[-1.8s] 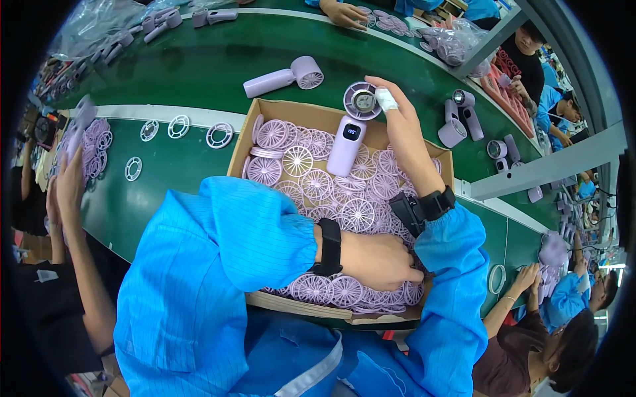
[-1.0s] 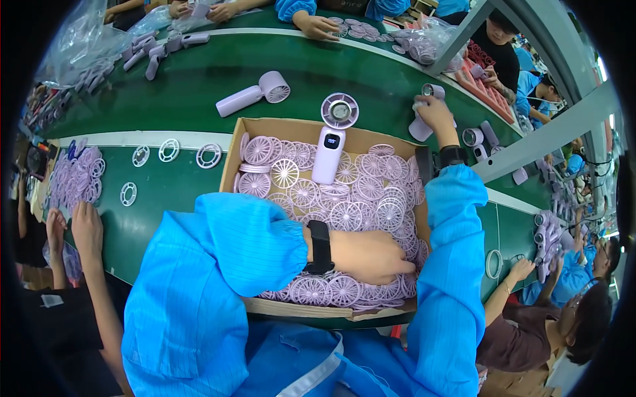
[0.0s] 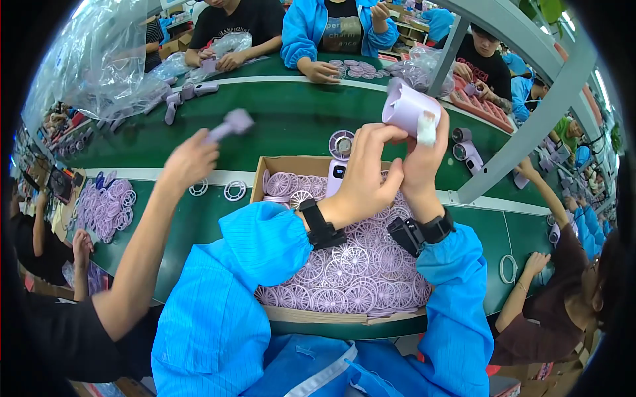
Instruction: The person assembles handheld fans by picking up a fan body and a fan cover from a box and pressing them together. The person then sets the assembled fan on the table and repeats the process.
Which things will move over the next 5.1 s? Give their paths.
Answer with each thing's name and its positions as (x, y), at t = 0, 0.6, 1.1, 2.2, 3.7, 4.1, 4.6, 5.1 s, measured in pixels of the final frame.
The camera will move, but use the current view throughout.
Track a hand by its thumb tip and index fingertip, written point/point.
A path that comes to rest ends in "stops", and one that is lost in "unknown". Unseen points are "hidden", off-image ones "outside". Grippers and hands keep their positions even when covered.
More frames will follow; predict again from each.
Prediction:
lilac handheld fan body: (409, 111) (384, 124) (355, 115) (373, 131) (346, 112) (345, 109) (349, 109) (353, 111)
round lilac spoked fan cover: hidden hidden hidden hidden (343, 265) (374, 127) (378, 121) (390, 125)
left hand: (396, 160)/(402, 133) (400, 163)/(392, 125) (391, 133)/(391, 116) (385, 143)/(382, 143) (365, 111)/(315, 84) (367, 117)/(308, 81) (370, 121)/(316, 78) (377, 125)/(326, 74)
right hand: (420, 109)/(411, 100) (384, 157)/(410, 115) (340, 201)/(339, 181) (338, 248)/(322, 238) (362, 261)/(356, 250) (381, 144)/(376, 135) (386, 133)/(386, 116) (384, 131)/(384, 115)

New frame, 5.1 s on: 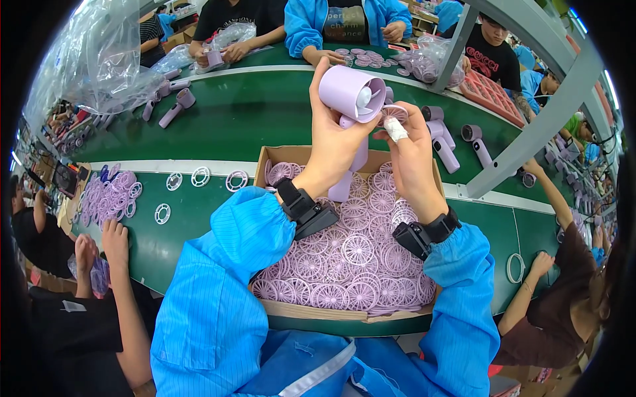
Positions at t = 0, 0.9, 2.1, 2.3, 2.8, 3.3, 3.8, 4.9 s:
lilac handheld fan body: (351, 99) (346, 98) (368, 111) (367, 111) (366, 111) (370, 117) (371, 109) (349, 100)
round lilac spoked fan cover: (394, 114) (383, 110) (379, 115) (377, 114) (377, 111) (385, 110) (396, 111) (395, 106)
left hand: (379, 115)/(323, 61) (370, 109)/(330, 79) (391, 138)/(363, 82) (388, 137)/(362, 83) (387, 135)/(363, 83) (380, 125)/(355, 75) (384, 124)/(364, 85) (382, 118)/(314, 65)
right hand: (387, 121)/(387, 104) (388, 126)/(389, 106) (373, 140)/(375, 124) (373, 140)/(374, 125) (375, 137)/(376, 123) (391, 123)/(398, 87) (402, 115)/(407, 92) (382, 128)/(398, 98)

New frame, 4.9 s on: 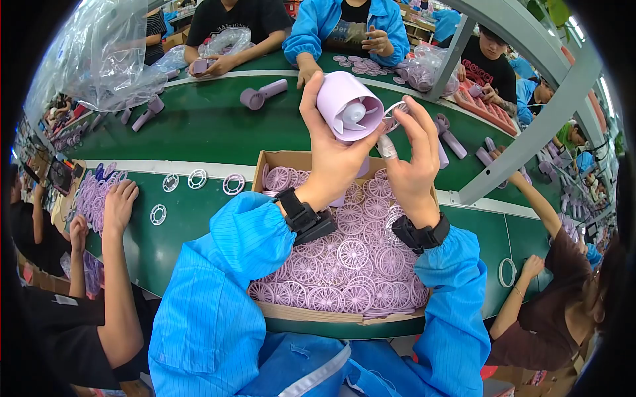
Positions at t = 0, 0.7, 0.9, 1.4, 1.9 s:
lilac handheld fan body: (350, 109) (363, 114) (364, 115) (365, 118) (349, 129)
round lilac spoked fan cover: (394, 116) (380, 118) (381, 118) (385, 121) (375, 113)
left hand: (381, 127)/(317, 73) (377, 135)/(351, 86) unknown
right hand: (380, 136)/(397, 108) (375, 142)/(381, 112) (376, 142)/(381, 112) (372, 142)/(378, 115) (371, 137)/(375, 117)

